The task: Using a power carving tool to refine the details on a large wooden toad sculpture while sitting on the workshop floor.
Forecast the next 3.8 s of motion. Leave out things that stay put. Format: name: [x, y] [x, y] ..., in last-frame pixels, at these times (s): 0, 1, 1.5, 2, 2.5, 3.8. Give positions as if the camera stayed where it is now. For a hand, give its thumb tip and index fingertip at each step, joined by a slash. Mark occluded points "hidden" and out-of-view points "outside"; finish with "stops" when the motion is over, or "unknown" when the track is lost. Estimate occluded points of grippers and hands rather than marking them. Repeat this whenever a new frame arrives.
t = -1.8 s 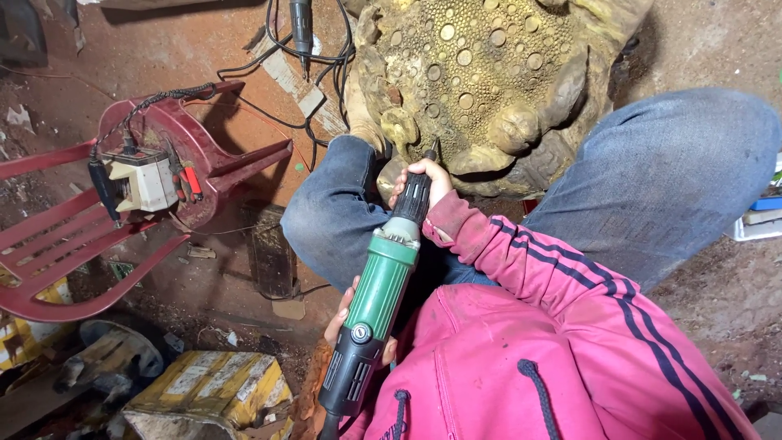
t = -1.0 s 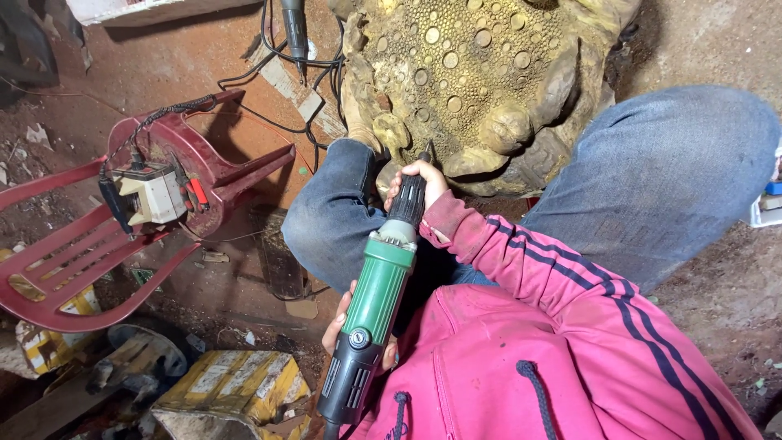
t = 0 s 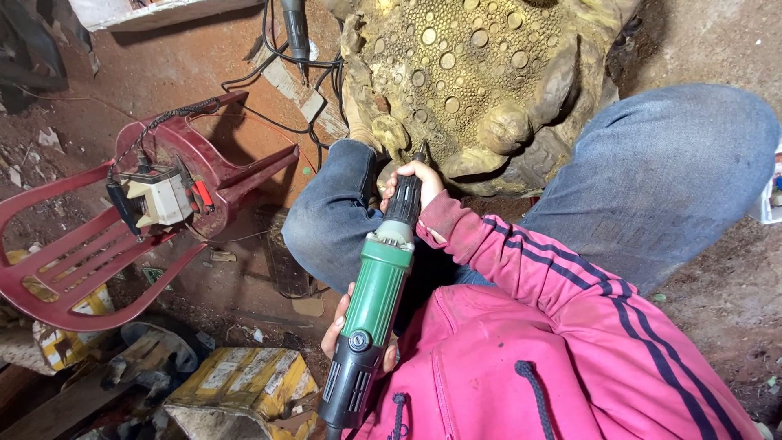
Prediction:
left hand: [389, 359]/[336, 324] [392, 338]/[385, 356] [386, 350]/[336, 320] [384, 344]/[335, 313] [383, 342]/[335, 311] [389, 339]/[338, 309]

